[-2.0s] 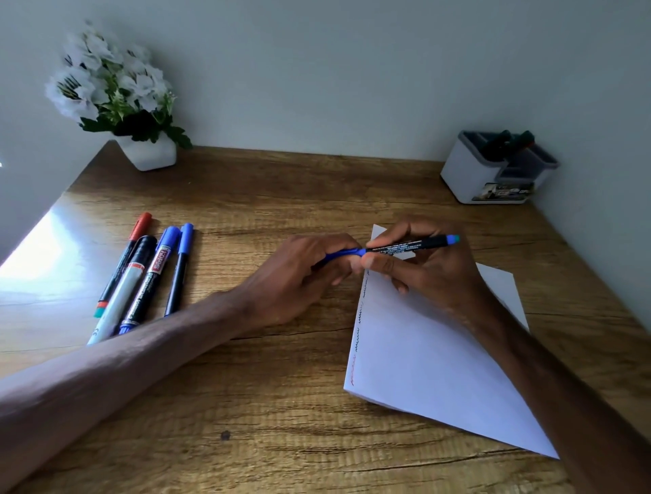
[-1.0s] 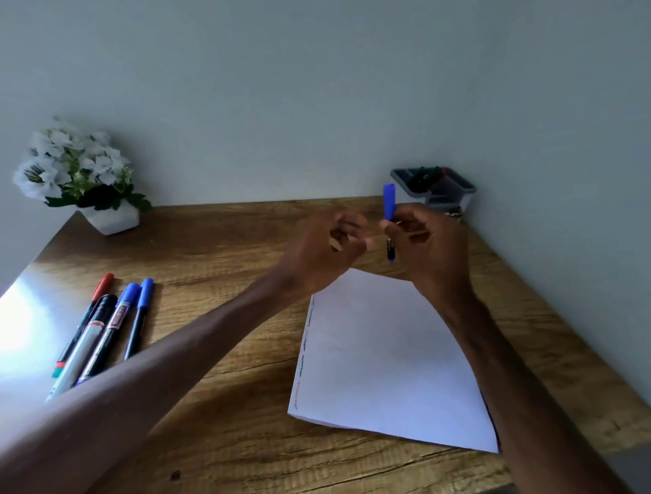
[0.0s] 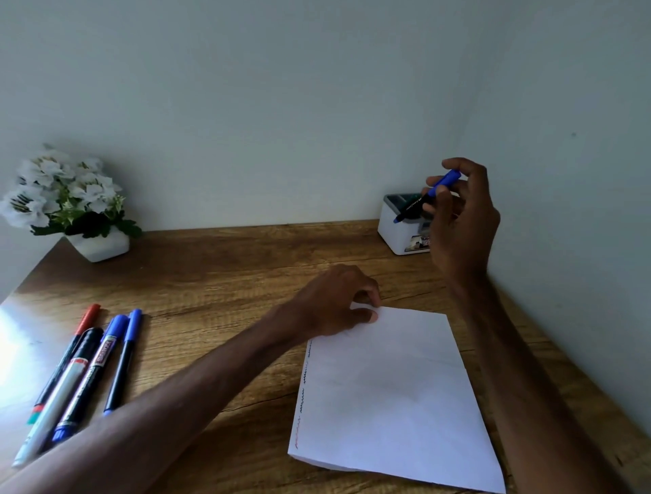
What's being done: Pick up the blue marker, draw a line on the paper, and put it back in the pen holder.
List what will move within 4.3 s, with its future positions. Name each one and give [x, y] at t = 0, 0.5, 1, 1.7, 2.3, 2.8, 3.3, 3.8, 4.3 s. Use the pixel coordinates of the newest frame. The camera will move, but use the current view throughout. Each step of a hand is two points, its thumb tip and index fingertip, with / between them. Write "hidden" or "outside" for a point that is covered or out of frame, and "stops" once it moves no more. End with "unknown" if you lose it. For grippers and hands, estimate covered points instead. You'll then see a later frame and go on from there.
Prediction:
slim black marker with blue cap: [427, 197] [472, 166] [476, 196] [456, 212] stops
slim black marker with blue cap: [123, 361] [123, 361] [123, 361] [123, 361] [123, 361] [123, 361] [209, 319] [243, 330] [248, 319]
thick blue permanent marker: [93, 375] [93, 375] [93, 375] [93, 375] [93, 375] [93, 375] [195, 304] [225, 324] [225, 324]
left hand: [376, 310]/[379, 303] [374, 309]/[378, 301] [376, 312]/[380, 303] [376, 313]/[379, 303] [358, 300]/[369, 297] [163, 310]/[154, 285] [218, 322]/[214, 284] [181, 287]/[202, 278] [190, 292]/[205, 277]
right hand: [450, 186]/[454, 163] [502, 164]/[510, 139] [498, 191]/[504, 171] [471, 220]/[472, 197] [397, 227]/[380, 223] [258, 349]/[237, 362] [272, 350]/[250, 363] [271, 307]/[249, 306] [261, 321]/[231, 318]

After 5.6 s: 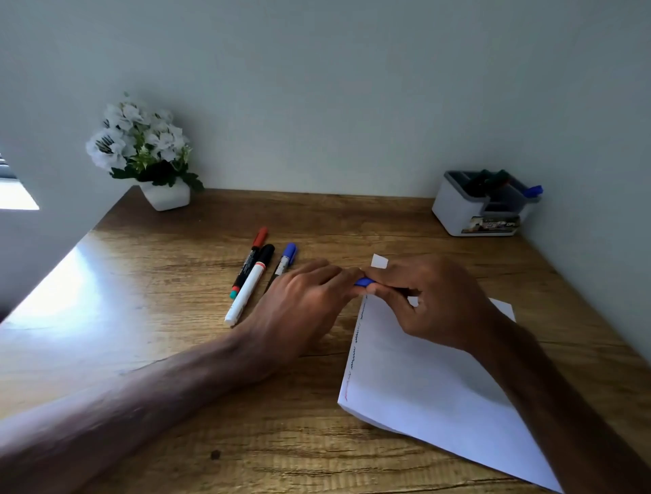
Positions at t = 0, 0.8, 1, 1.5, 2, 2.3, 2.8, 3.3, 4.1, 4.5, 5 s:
slim black marker with blue cap: [392, 288] [421, 223] [427, 259] [431, 269] [425, 273] [425, 273] [419, 274] [419, 271] [418, 267] [421, 264] [427, 253]
left hand: [346, 300]/[355, 272] [366, 309]/[371, 290] [374, 328]/[372, 278] [384, 341]/[368, 275] [384, 339]/[374, 276] [384, 338]/[373, 277] [384, 338]/[369, 277] [383, 336]/[369, 276] [383, 337]/[367, 275] [382, 337]/[367, 274] [327, 272]/[350, 279]
right hand: [372, 293]/[361, 267] [402, 251]/[393, 230] [402, 242]/[389, 246] [388, 270]/[380, 260] [378, 282]/[379, 290] [377, 284]/[377, 291] [373, 286]/[371, 291] [374, 282]/[373, 287] [376, 275]/[374, 281] [378, 271]/[376, 276] [394, 251]/[377, 246]

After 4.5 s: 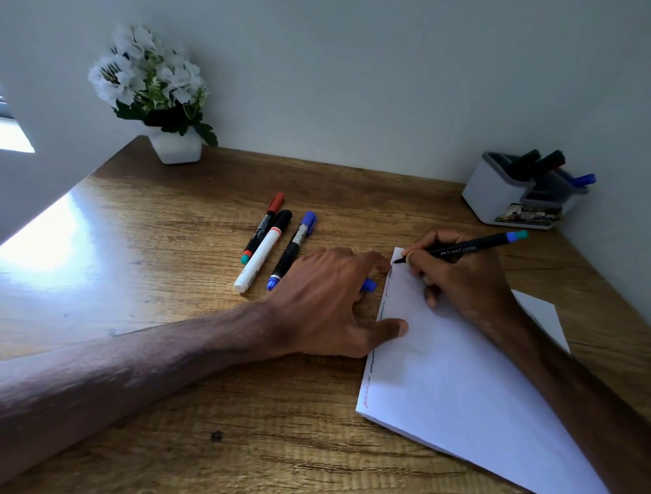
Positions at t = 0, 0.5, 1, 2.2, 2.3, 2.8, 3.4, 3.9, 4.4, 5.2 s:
slim black marker with blue cap: [461, 247] [475, 233] [469, 240] [418, 226] [429, 221] [492, 196] outside [623, 173] [609, 177] [609, 177]
left hand: [415, 323]/[398, 253] [355, 245]/[380, 255] [358, 255]/[386, 255] [384, 244]/[391, 223] [384, 237]/[384, 227] [448, 231]/[442, 204] [429, 262]/[447, 252] [432, 262]/[446, 254] [430, 259]/[444, 250] [380, 258]/[391, 245]
right hand: [409, 251]/[407, 256] [435, 227]/[414, 221] [431, 240]/[413, 244] [422, 228]/[414, 219] [445, 220]/[438, 207] [479, 202]/[480, 175] outside outside/[650, 154] [612, 205]/outside [408, 247]/[394, 260]

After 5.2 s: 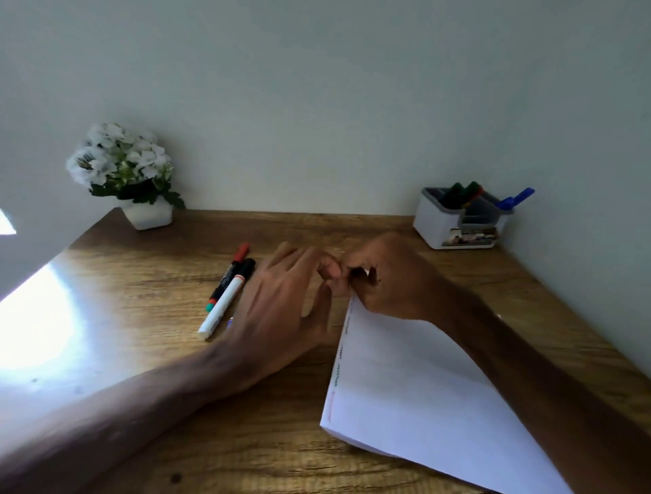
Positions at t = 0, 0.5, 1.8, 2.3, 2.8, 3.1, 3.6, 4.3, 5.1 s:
thick blue permanent marker: [267, 282] [267, 282] [348, 243] [338, 270] [333, 279] [367, 270] [392, 343] [379, 402] [365, 414]
left hand: [326, 291]/[334, 278] [278, 286]/[241, 264] [309, 271]/[293, 232] [304, 272]/[318, 242] [304, 279]/[312, 254] [304, 281]/[308, 268] [328, 298]/[319, 305] [340, 368]/[358, 333] [335, 380]/[354, 335]
right hand: [354, 279]/[341, 292] [346, 284]/[324, 296] [330, 241]/[323, 232] [310, 269]/[307, 269] [304, 275]/[308, 270] [372, 251]/[349, 249] [373, 317]/[355, 310] [352, 403]/[345, 384] [336, 430]/[334, 432]

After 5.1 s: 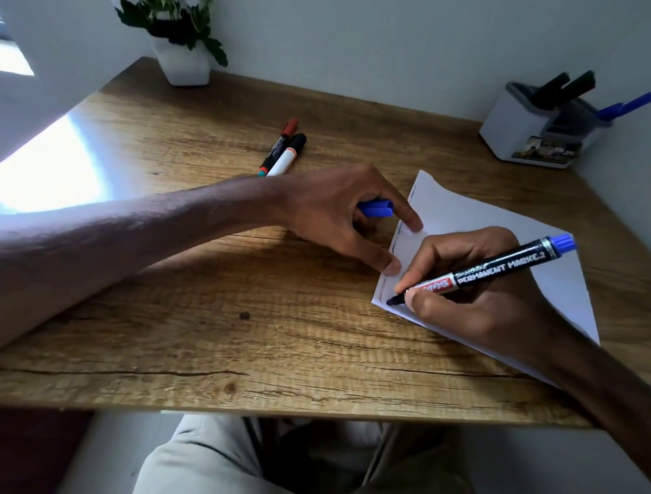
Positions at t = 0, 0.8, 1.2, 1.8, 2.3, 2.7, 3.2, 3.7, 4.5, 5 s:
thick blue permanent marker: [481, 271] [480, 265] [481, 260] [479, 254] [508, 222] [484, 224] [478, 220] [482, 209] [486, 169] outside
left hand: [398, 261]/[419, 224] [400, 261]/[421, 224] [401, 260]/[423, 225] [401, 256]/[423, 225] [399, 237]/[420, 217] [405, 235]/[414, 216] [401, 199]/[432, 176] [417, 198]/[424, 213] [469, 156]/[466, 155] [493, 237]/[497, 223]
right hand: [399, 302]/[401, 302] [402, 289]/[401, 291] [404, 280]/[401, 283] [404, 273]/[403, 277] [458, 210]/[437, 195] [447, 220]/[434, 208] [443, 212]/[451, 206] [460, 212]/[455, 201] [486, 187]/[486, 164] outside

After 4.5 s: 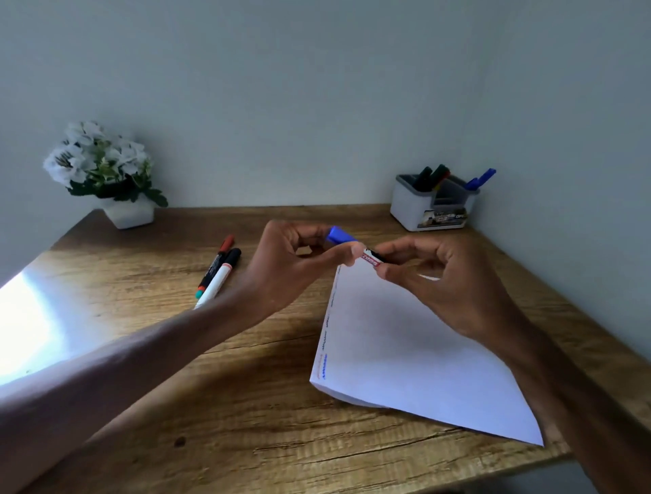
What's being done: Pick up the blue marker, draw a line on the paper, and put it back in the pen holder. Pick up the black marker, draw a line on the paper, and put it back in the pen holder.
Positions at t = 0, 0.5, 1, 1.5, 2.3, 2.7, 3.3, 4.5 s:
thick blue permanent marker: [371, 257] [493, 142] [501, 148] [470, 179] stops
white marker with black cap: [218, 280] [218, 280] [218, 280] [218, 280] [218, 280] [216, 283] [214, 287] [285, 266]
left hand: [355, 250]/[356, 248] [407, 304]/[410, 289] [405, 301]/[409, 287] [404, 300]/[407, 286] [387, 272]/[394, 270] [280, 252]/[283, 253] [237, 267]/[213, 262] [303, 258]/[288, 256]
right hand: [379, 268]/[374, 251] [481, 155]/[521, 99] [507, 142]/[527, 116] [484, 174]/[482, 159] [375, 199]/[363, 197] [338, 238]/[323, 241] [331, 249]/[315, 252] [301, 243]/[302, 261]

